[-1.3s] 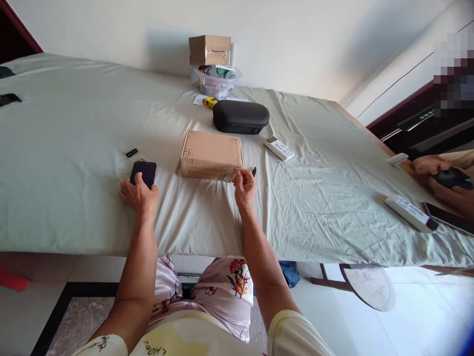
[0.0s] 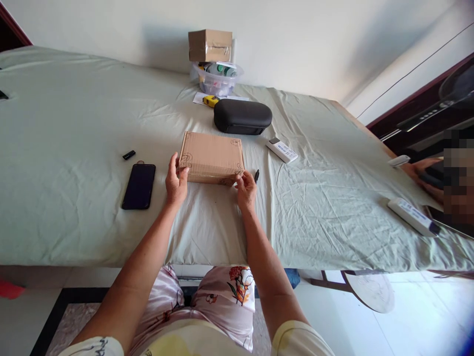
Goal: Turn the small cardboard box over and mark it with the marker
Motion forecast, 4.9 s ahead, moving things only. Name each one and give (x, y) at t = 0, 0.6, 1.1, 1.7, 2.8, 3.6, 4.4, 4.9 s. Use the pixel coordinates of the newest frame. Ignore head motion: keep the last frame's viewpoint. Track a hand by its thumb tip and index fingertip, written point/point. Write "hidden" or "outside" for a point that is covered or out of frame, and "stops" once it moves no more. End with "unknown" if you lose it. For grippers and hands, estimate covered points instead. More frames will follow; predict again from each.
left hand: (185, 167)/(177, 154) (191, 174)/(182, 165) (209, 182)/(176, 158) (202, 175)/(177, 160) (184, 177)/(185, 176) (198, 179)/(176, 162) (205, 181)/(176, 161) (198, 172)/(172, 157)
right hand: (237, 174)/(237, 170) (230, 185)/(230, 182) (213, 182)/(245, 168) (235, 177)/(245, 164) (238, 185)/(238, 184) (230, 183)/(235, 181) (216, 180)/(238, 173) (240, 175)/(239, 172)

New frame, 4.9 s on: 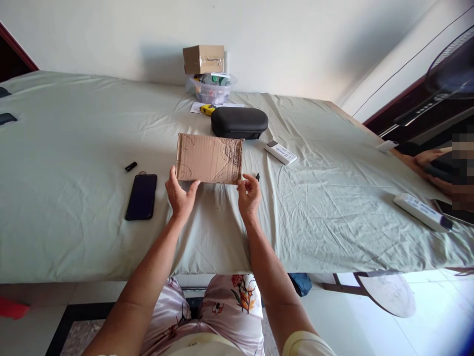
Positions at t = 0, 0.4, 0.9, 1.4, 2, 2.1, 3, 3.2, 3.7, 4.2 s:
small cardboard box with marker scribbles: (210, 159) (204, 162) (208, 163) (212, 167) (218, 171) (216, 169) (207, 165) (208, 166) (217, 166) (217, 165)
left hand: (198, 179)/(172, 166) (188, 177)/(181, 166) (214, 190)/(202, 172) (217, 194)/(204, 174) (208, 188)/(195, 167) (209, 190)/(197, 168) (207, 186)/(195, 173) (207, 186)/(196, 173) (213, 192)/(210, 176) (214, 192)/(214, 177)
right hand: (240, 180)/(239, 177) (227, 185)/(225, 185) (217, 189)/(213, 187) (236, 177)/(234, 172) (248, 178)/(245, 176) (247, 177)/(245, 176) (226, 193)/(223, 197) (228, 185)/(223, 187) (234, 182)/(242, 170) (220, 186)/(246, 168)

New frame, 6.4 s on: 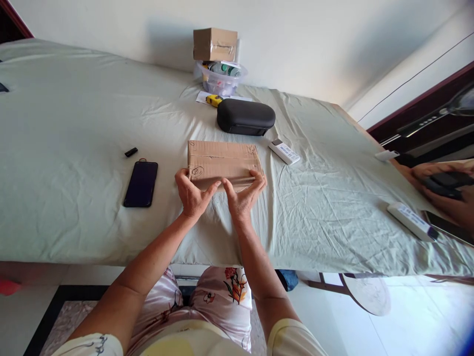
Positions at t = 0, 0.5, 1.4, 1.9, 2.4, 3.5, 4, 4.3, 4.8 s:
small cardboard box with marker scribbles: (224, 164) (222, 166) (218, 153) (212, 148) (220, 152) (227, 153) (226, 154) (225, 154) (211, 150)
left hand: (220, 181)/(190, 171) (197, 173)/(189, 171) (187, 168)/(183, 158) (191, 169)/(173, 150) (197, 171)/(193, 163) (214, 179)/(193, 150) (208, 174)/(198, 152) (200, 172)/(199, 166) (215, 185)/(182, 151)
right hand: (225, 177)/(249, 171) (245, 175)/(245, 172) (256, 175)/(252, 172) (249, 175)/(246, 174) (247, 174)/(240, 181) (241, 172)/(257, 153) (243, 174)/(250, 160) (245, 172)/(242, 178) (213, 187)/(216, 188)

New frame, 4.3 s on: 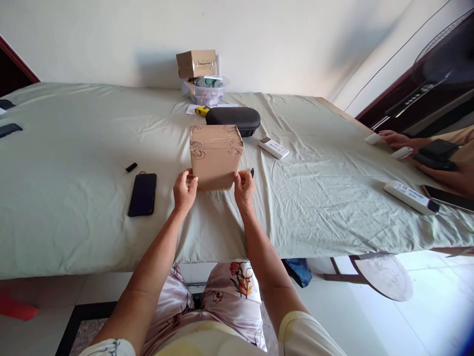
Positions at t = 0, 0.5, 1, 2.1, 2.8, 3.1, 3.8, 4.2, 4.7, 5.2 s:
small cardboard box with marker scribbles: (216, 157) (201, 155) (202, 154) (214, 156) (203, 161) (193, 159) (195, 153) (197, 153) (211, 157) (221, 162)
left hand: (195, 176)/(193, 171) (210, 186)/(177, 160) (213, 188)/(178, 159) (208, 187)/(193, 162) (186, 176)/(186, 166) (177, 173)/(181, 170) (211, 183)/(171, 162) (213, 186)/(170, 165) (212, 191)/(181, 162) (210, 192)/(191, 163)
right hand: (235, 171)/(235, 177) (208, 188)/(211, 189) (209, 190)/(209, 192) (246, 175)/(239, 173) (214, 189)/(219, 173) (206, 193)/(213, 171) (206, 193)/(211, 171) (206, 192)/(209, 171) (223, 178)/(230, 165) (243, 175)/(263, 154)

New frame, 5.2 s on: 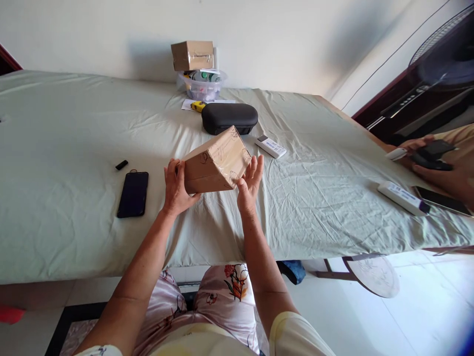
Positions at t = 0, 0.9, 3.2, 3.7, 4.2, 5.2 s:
small cardboard box with marker scribbles: (216, 161) (214, 156) (195, 148) (206, 160) (202, 160) (197, 157)
left hand: (204, 192)/(185, 161) (204, 195)/(181, 156) (183, 177)/(185, 159) (188, 178)/(189, 160) (201, 182)/(178, 160) (190, 176)/(162, 162)
right hand: (239, 175)/(259, 153) (244, 169)/(236, 172) (216, 184)/(219, 171) (217, 181)/(217, 170) (210, 185)/(211, 167) (207, 185)/(205, 179)

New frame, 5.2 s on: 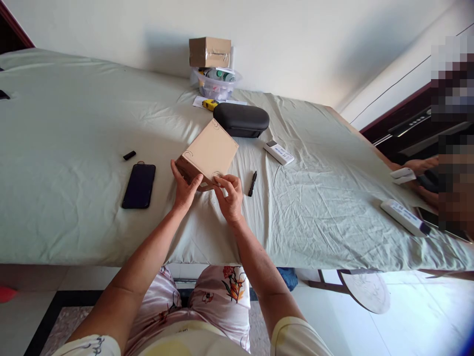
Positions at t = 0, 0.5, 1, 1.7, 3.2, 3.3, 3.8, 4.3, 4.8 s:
small cardboard box with marker scribbles: (207, 155) (210, 156) (217, 163) (216, 163) (210, 159) (212, 159) (210, 160) (213, 161) (215, 161)
left hand: (199, 174)/(171, 157) (206, 178)/(178, 158) (196, 173)/(188, 153) (187, 178)/(183, 151) (189, 169)/(174, 148) (192, 172)/(177, 148) (185, 170)/(179, 152) (185, 171)/(183, 156) (191, 169)/(189, 160)
right hand: (214, 185)/(213, 178) (206, 189)/(207, 180) (227, 179)/(228, 175) (248, 174)/(247, 173) (239, 177)/(239, 174) (241, 178)/(241, 174) (239, 182)/(240, 176) (239, 183)/(240, 177) (250, 182)/(249, 176)

